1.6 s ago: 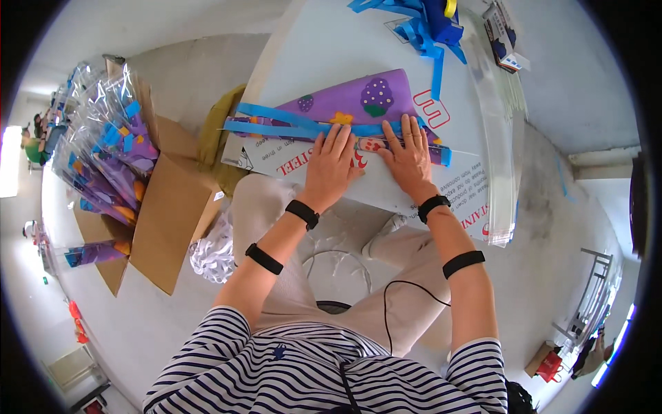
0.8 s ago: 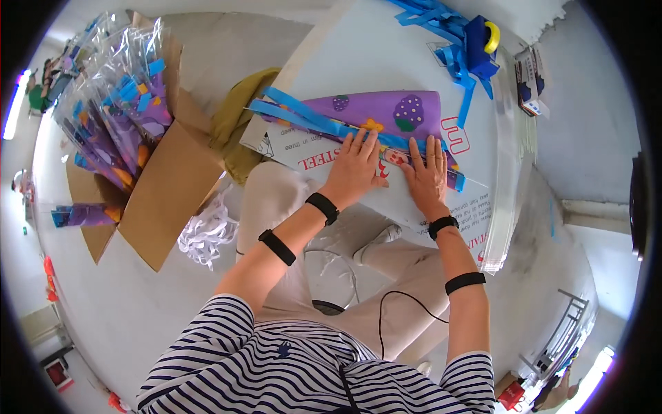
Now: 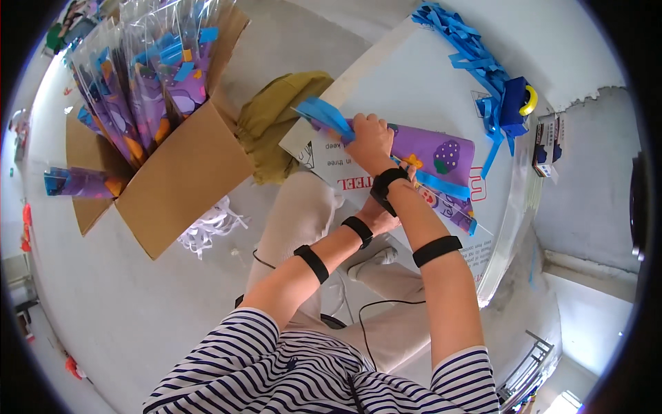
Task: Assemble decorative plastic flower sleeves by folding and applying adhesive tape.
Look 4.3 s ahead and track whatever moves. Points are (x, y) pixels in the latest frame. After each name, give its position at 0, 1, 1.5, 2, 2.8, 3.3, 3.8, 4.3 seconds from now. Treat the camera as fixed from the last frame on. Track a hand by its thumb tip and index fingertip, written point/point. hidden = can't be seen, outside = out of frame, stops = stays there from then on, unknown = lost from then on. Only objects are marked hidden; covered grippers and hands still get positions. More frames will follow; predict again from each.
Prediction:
purple patterned plastic sheet: (405, 155) (406, 151) (413, 156) (412, 153) (408, 153) (408, 147) (417, 155) (419, 154)
blue ribbon strips: (357, 135) (427, 159) (422, 174) (423, 170) (385, 159) (416, 162) (420, 172) (425, 175)
left hand: (412, 205)/(413, 176) (405, 225)/(411, 176) (402, 222)/(411, 178) (402, 221)/(410, 177) (401, 213)/(405, 177) (401, 222)/(410, 181) (400, 213)/(410, 176) (403, 187)/(415, 170)
right hand: (352, 142)/(357, 130) (454, 168)/(455, 156) (445, 188)/(447, 183) (454, 184)/(455, 179) (306, 99)/(303, 94) (447, 164)/(447, 157) (446, 197)/(449, 195) (437, 208)/(449, 192)

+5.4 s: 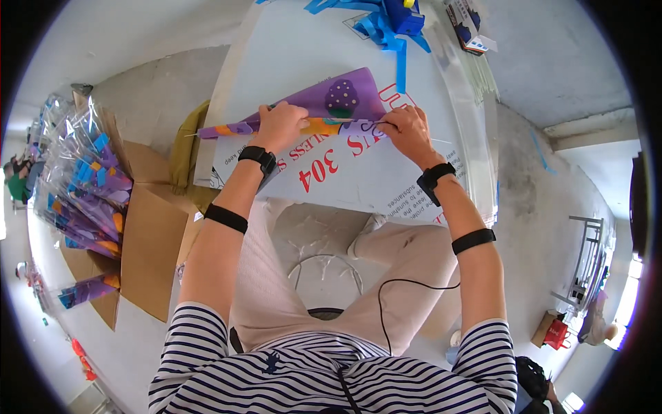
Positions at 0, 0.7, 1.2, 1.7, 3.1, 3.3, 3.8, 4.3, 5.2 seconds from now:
purple patterned plastic sheet: (316, 111) (318, 108) (304, 110) (322, 111) (317, 102) (316, 102) (315, 98) (312, 93) (318, 96)
left hand: (305, 123)/(298, 127) (303, 116)/(298, 116) (295, 112)/(293, 109) (307, 139)/(303, 124) (287, 102)/(287, 96) (285, 104)/(285, 98) (300, 107)/(294, 102) (298, 87)/(294, 89) (330, 94)/(321, 84)
right hand: (382, 125)/(384, 125) (380, 120)/(383, 119) (380, 121)/(384, 118) (426, 115)/(430, 113) (386, 108)/(388, 102) (388, 107)/(390, 95) (374, 103)/(367, 95) (367, 77)/(371, 70) (361, 90)/(353, 81)

